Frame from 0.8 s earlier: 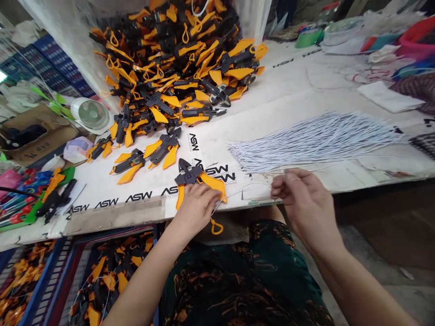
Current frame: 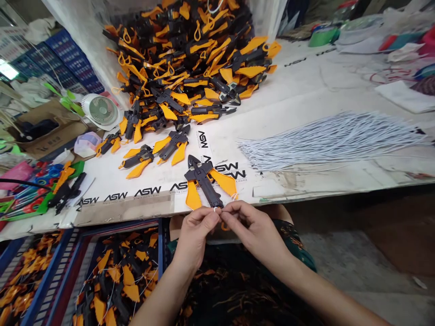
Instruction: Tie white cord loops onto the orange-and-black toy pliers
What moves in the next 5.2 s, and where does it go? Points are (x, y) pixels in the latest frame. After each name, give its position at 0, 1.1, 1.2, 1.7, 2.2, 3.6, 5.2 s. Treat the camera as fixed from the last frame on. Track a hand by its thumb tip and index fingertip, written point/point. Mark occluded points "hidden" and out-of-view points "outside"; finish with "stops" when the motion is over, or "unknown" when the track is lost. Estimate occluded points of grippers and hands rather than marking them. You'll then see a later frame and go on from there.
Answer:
orange-and-black toy pliers: (205, 182) (205, 182) (204, 181) (202, 183) (201, 184) (203, 181) (109, 269)
white cord: (217, 209) (226, 224) (225, 225) (218, 218) (215, 227) (214, 213) hidden
left hand: (218, 213)/(220, 213) (227, 223)/(225, 229) (228, 224)/(226, 231) (217, 221)/(219, 227) (210, 227)/(211, 237) (208, 229)/(212, 234) (122, 249)/(117, 245)
right hand: (222, 213)/(221, 215) (223, 223)/(223, 230) (222, 225)/(224, 231) (219, 217)/(221, 223) (217, 226)/(219, 235) (216, 225)/(218, 234) (274, 170)/(275, 171)

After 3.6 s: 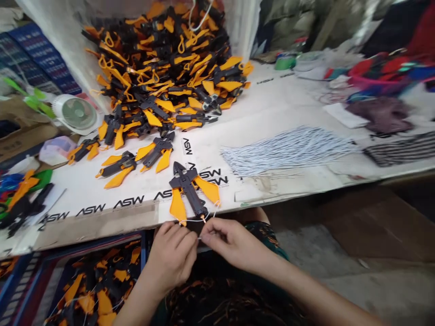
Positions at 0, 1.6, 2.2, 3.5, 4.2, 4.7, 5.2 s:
orange-and-black toy pliers: (189, 189) (81, 297) hidden hidden hidden hidden hidden
orange-and-black toy pliers: (156, 152) (156, 152) (158, 159) (190, 189) (189, 190) (189, 191) (185, 191)
white cord: hidden hidden (266, 178) (203, 220) (200, 222) (201, 221) (228, 222)
left hand: (195, 239)/(199, 244) (99, 270)/(93, 266) (158, 171)/(153, 164) (201, 224)/(200, 222) (201, 225)/(200, 224) (196, 219)/(201, 229) (163, 235)/(172, 240)
right hand: (203, 235)/(205, 244) (253, 177)/(254, 178) (261, 181)/(265, 180) (209, 220)/(205, 221) (204, 220)/(201, 221) (201, 222)/(195, 218) (185, 233)/(174, 229)

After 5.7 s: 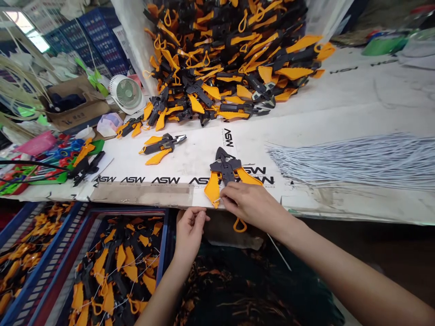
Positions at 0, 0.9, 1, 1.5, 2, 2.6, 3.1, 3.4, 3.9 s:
white cord: (272, 241) (210, 206) (206, 209) (201, 221) (209, 214) (214, 214) stops
left hand: (205, 210)/(206, 212) (206, 207)/(210, 210) (201, 212)/(201, 218) (197, 224)/(198, 230) (206, 217)/(212, 214) (211, 212)/(209, 221) (214, 216)/(212, 219) (213, 217)/(217, 219) (210, 219)/(214, 218)
right hand: (224, 196)/(226, 201) (215, 206)/(211, 192) (217, 205)/(211, 189) (208, 220)/(200, 214) (211, 214)/(208, 216) (214, 213)/(214, 219) (213, 220)/(218, 225) (219, 217)/(220, 221) (218, 217)/(220, 225)

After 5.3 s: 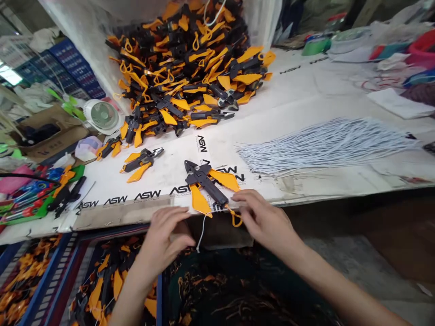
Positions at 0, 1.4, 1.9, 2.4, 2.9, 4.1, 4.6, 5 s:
orange-and-black toy pliers: (206, 184) (202, 175) (201, 177) (199, 178) (198, 185) stops
white cord: (203, 231) (206, 233) (219, 241) (252, 187) (217, 208) (224, 214) (225, 223) (218, 224)
left hand: (200, 244)/(196, 216) (215, 192)/(218, 197) (225, 192)/(227, 196) (222, 195)/(227, 195) (214, 209)/(214, 219) (221, 219)/(225, 217) (228, 221)/(218, 228) (220, 222)/(214, 230)
right hand: (238, 209)/(227, 203) (228, 235)/(216, 224) (238, 194)/(233, 194) (286, 172)/(286, 173) (223, 212)/(218, 214) (222, 216)/(222, 222) (227, 219)/(223, 228) (221, 222)/(218, 229)

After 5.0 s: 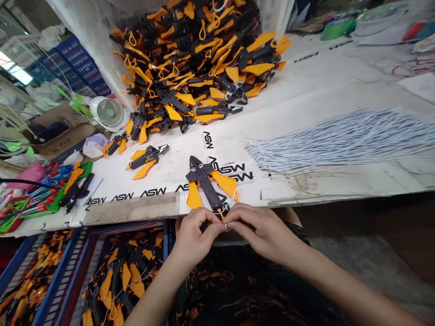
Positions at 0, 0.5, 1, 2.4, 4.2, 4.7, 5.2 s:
orange-and-black toy pliers: (145, 158) (145, 158) (145, 158) (145, 158) (168, 162) (210, 184) (211, 182)
white cord: (226, 224) (221, 218) (226, 222) (217, 214) hidden hidden hidden
left hand: (228, 221)/(221, 229) (217, 221)/(221, 225) (221, 226)/(227, 226) (207, 222)/(210, 223) (170, 169)/(163, 157) (197, 176)/(201, 182) (229, 220)/(218, 213)
right hand: (228, 221)/(225, 229) (222, 220)/(226, 226) (224, 221)/(229, 229) (235, 231)/(228, 230) (276, 172)/(282, 173) unknown

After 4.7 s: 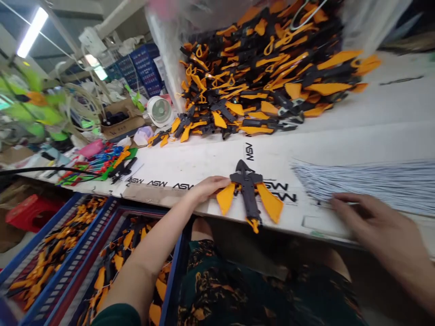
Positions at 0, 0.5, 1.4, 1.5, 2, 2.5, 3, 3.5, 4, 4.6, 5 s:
orange-and-black toy pliers: (247, 191) (255, 187) (256, 189) (256, 189) (255, 189) (253, 187) stops
white cord: hidden (344, 218) (322, 221) (321, 221) (316, 222) (311, 219) (313, 218) (319, 213) (318, 219) (318, 221) (245, 222)
left hand: (235, 179)/(236, 186) (262, 230)/(251, 220) (262, 230)/(256, 236) (261, 230)/(256, 237) (259, 231)/(255, 236) (260, 231)/(255, 236) (259, 231)/(254, 229) (259, 230)/(254, 230) (258, 230)/(252, 229) (257, 226)/(251, 227) (236, 215)/(235, 223)

